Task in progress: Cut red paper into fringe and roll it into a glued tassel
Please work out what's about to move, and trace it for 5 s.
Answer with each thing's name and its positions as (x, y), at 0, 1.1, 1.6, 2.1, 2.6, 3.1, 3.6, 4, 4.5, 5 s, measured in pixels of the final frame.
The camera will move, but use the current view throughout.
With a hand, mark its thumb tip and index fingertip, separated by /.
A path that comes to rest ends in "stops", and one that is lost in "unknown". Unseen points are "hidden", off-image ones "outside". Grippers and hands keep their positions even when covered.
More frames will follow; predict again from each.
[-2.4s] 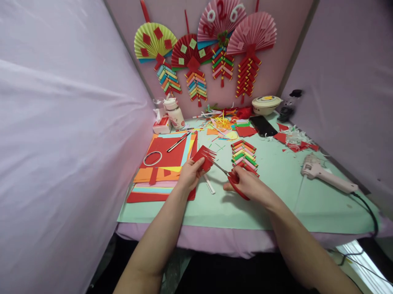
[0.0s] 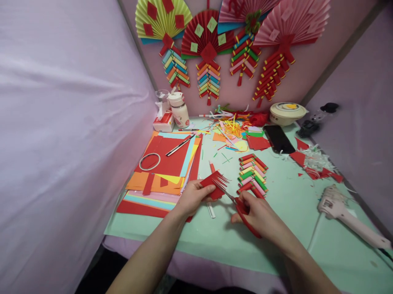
red-handled scissors: (241, 207) (242, 209) (242, 208) (242, 209) (241, 209) (240, 209) (240, 209) (243, 208) (249, 198) (241, 190)
fringed red paper piece: (215, 184) (219, 188) (220, 189) (221, 189) (221, 189) (220, 189) (220, 189) (203, 173) (217, 190) (233, 210)
left hand: (217, 186)/(218, 187) (221, 191)/(222, 191) (221, 192)/(222, 191) (219, 189)/(222, 188) (218, 188)/(219, 188) (217, 186)/(218, 186) (218, 187)/(218, 186) (201, 174)/(198, 172) unknown
right hand: (231, 214)/(245, 209) (232, 216)/(246, 212) (233, 215)/(247, 213) (232, 215)/(246, 212) (230, 215)/(246, 212) (230, 217)/(245, 211) (231, 220)/(245, 211) (232, 219)/(247, 210) (236, 208)/(250, 199) (240, 203)/(245, 192)

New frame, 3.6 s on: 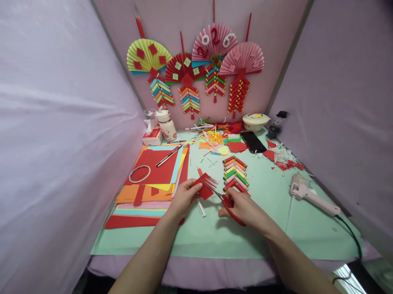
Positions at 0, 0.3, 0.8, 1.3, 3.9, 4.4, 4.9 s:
red-handled scissors: (226, 202) (228, 200) (230, 189) (224, 184) (222, 193) (224, 193) (230, 196)
fringed red paper piece: (206, 185) (190, 174) (204, 187) (219, 203) (213, 204) (214, 204) (215, 209)
left hand: (203, 183)/(204, 184) (188, 174)/(186, 174) unknown
right hand: (219, 213)/(230, 203) (219, 212)/(231, 202) (220, 198)/(232, 190) (224, 196)/(227, 185) (219, 199)/(224, 197) (220, 198)/(224, 197) (222, 202)/(229, 196)

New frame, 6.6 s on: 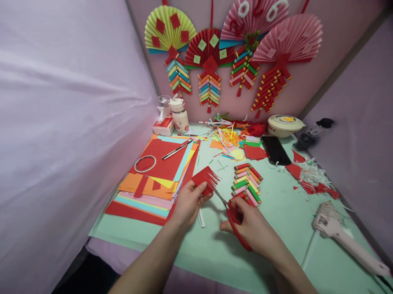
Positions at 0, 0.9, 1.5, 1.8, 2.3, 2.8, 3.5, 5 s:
fringed red paper piece: (206, 180) (208, 182) (209, 183) (209, 183) (212, 186) (213, 186) (212, 186) (214, 189)
left hand: (208, 181)/(207, 179) (210, 183)/(210, 181) (211, 184)/(212, 181) (207, 181)/(208, 182) (210, 184)/(212, 187) stops

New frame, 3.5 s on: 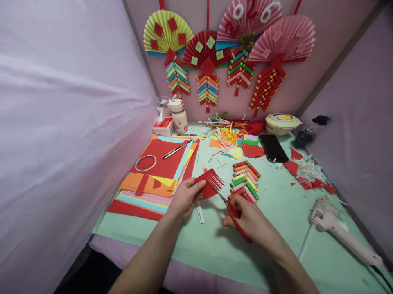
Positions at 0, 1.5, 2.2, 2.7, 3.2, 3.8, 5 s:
fringed red paper piece: (209, 183) (211, 186) (201, 177) (204, 178) (203, 178) (204, 179) (209, 185)
left hand: (207, 181)/(210, 182) (208, 184)/(210, 184) (198, 176)/(198, 175) (201, 178)/(201, 175) (201, 178)/(201, 176) (203, 179)/(202, 179) (208, 184)/(209, 184)

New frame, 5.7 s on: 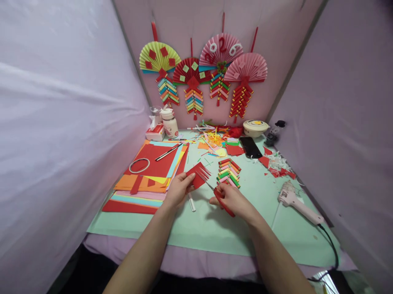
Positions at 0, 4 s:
fringed red paper piece: (198, 175) (206, 170)
left hand: (197, 174)/(198, 174) (191, 190)/(189, 195)

